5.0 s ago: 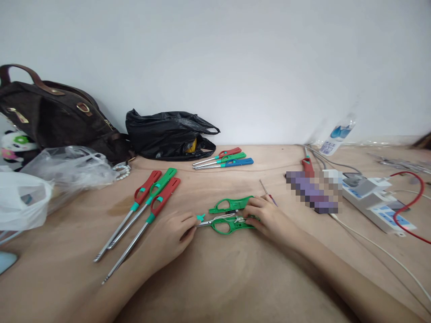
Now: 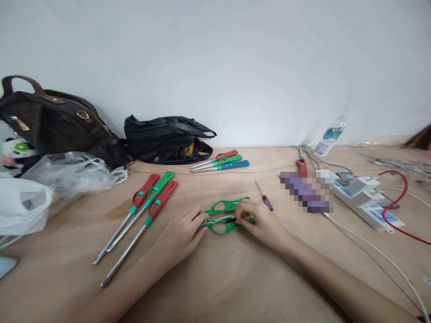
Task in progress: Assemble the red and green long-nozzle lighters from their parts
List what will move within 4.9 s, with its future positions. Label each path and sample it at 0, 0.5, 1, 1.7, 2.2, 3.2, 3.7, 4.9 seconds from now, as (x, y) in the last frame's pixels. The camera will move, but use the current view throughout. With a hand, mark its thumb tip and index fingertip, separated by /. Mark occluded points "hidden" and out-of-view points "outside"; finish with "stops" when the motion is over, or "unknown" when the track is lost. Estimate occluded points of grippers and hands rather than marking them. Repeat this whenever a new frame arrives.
teal lighter trigger: (198, 217) (198, 217) (198, 217) (198, 217) (199, 218) (218, 224) (222, 221) (224, 226)
left hand: (203, 225)/(209, 223) (199, 228)/(202, 227) (194, 225)/(199, 230) (195, 225)/(201, 229) (194, 215)/(199, 219) (210, 221)/(218, 225) (214, 219)/(222, 222) (218, 222)/(224, 227)

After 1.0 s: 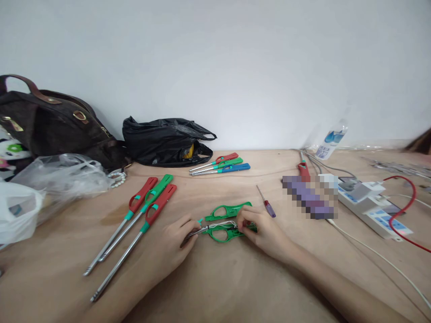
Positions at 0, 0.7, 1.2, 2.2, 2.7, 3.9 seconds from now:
teal lighter trigger: (200, 221) (200, 221) (199, 225) (219, 231) (223, 228) (225, 234)
left hand: (193, 232)/(199, 237) (195, 232)/(201, 237) (194, 221)/(199, 225) (211, 228)/(218, 232) (215, 225)/(223, 229) (219, 229)/(225, 234)

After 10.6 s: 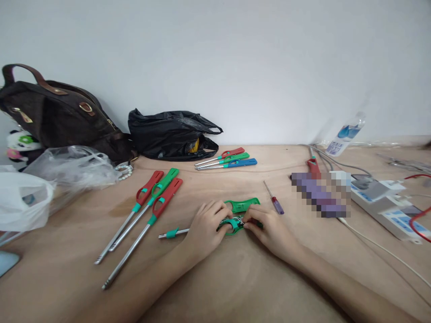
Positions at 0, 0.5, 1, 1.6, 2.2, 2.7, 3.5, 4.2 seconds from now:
left hand: (227, 224)/(230, 223) (225, 224)/(231, 226) (224, 226)/(231, 227) (229, 227)/(229, 229) (235, 236)/(233, 233) (231, 233)/(231, 232) (213, 224)/(215, 222) (210, 223)/(219, 226)
right hand: (247, 223)/(245, 229) (243, 222)/(242, 229) (242, 222)/(242, 229) (244, 225)/(240, 231) (253, 213)/(245, 216) (254, 217)/(253, 226) (238, 230)/(228, 217) (237, 228)/(224, 220)

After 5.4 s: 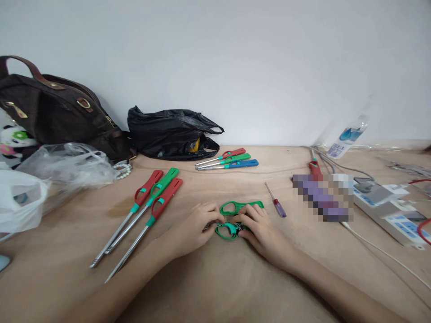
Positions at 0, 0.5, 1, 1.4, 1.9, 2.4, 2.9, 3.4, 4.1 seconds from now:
green lighter body with metal nozzle: (234, 230) (233, 229) (231, 230) (225, 229) (223, 231) (227, 230) (229, 227) (229, 227) (238, 228)
left hand: (215, 223)/(225, 228) (205, 228)/(210, 225) (201, 230)/(206, 232) (202, 228)/(200, 234) (206, 229)/(204, 234) (204, 232)/(207, 231) (206, 231)/(204, 232) (208, 230)/(203, 232) (208, 228)/(204, 235)
right hand: (240, 230)/(232, 227) (240, 229)/(232, 225) (240, 230)/(232, 225) (224, 231)/(216, 230) (222, 232)/(213, 237) (220, 230)/(213, 231) (217, 225)/(216, 231) (217, 225)/(215, 232) (245, 207)/(246, 206)

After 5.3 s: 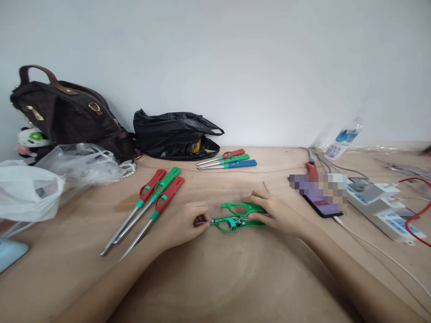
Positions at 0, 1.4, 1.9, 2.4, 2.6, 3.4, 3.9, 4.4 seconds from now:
green lighter casing cover: (245, 209) (233, 222) stops
left hand: (207, 222)/(205, 227) (207, 225)/(207, 222) (209, 223)/(207, 224) (209, 223)/(206, 224) (208, 222)/(206, 225) (209, 223)/(206, 225) (211, 226)/(207, 226) (213, 220)/(213, 223)
right hand: (247, 215)/(240, 206) (236, 230)/(229, 216) (237, 230)/(229, 217) (236, 230)/(230, 216) (237, 229)/(230, 215) (236, 231)/(228, 214) (237, 229)/(227, 217) (239, 230)/(239, 225)

